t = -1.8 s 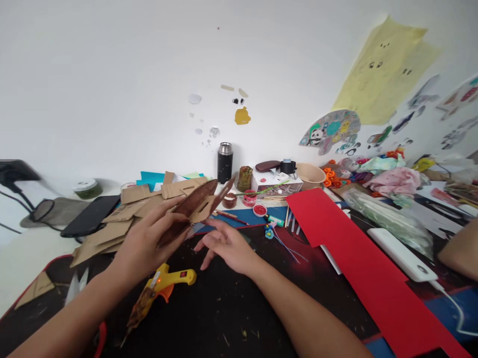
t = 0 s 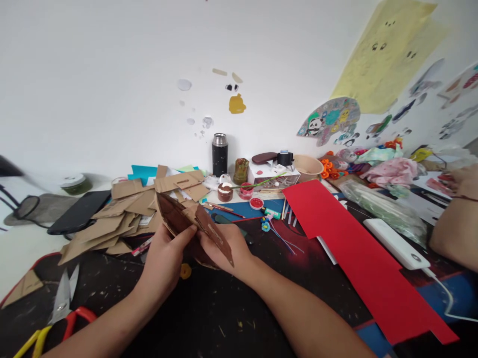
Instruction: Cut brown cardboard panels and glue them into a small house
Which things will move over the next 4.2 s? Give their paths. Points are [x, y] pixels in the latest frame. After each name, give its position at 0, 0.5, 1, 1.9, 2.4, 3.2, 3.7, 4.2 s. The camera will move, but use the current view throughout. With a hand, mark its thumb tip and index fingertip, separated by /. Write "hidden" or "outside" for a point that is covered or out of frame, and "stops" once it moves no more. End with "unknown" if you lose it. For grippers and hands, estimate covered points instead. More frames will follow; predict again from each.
left hand: [199, 224]/[191, 216] [199, 226]/[191, 218] [199, 226]/[190, 217] [196, 222]/[190, 215] [194, 222]/[189, 214] [194, 218]/[189, 213] [186, 215]/[183, 210] [191, 214]/[187, 209]

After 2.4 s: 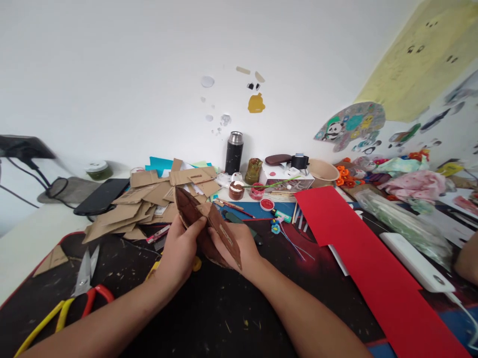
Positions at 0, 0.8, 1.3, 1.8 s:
left hand: [208, 217]/[203, 208] [209, 212]/[203, 207] [201, 209]/[197, 204] [207, 208]/[201, 203]

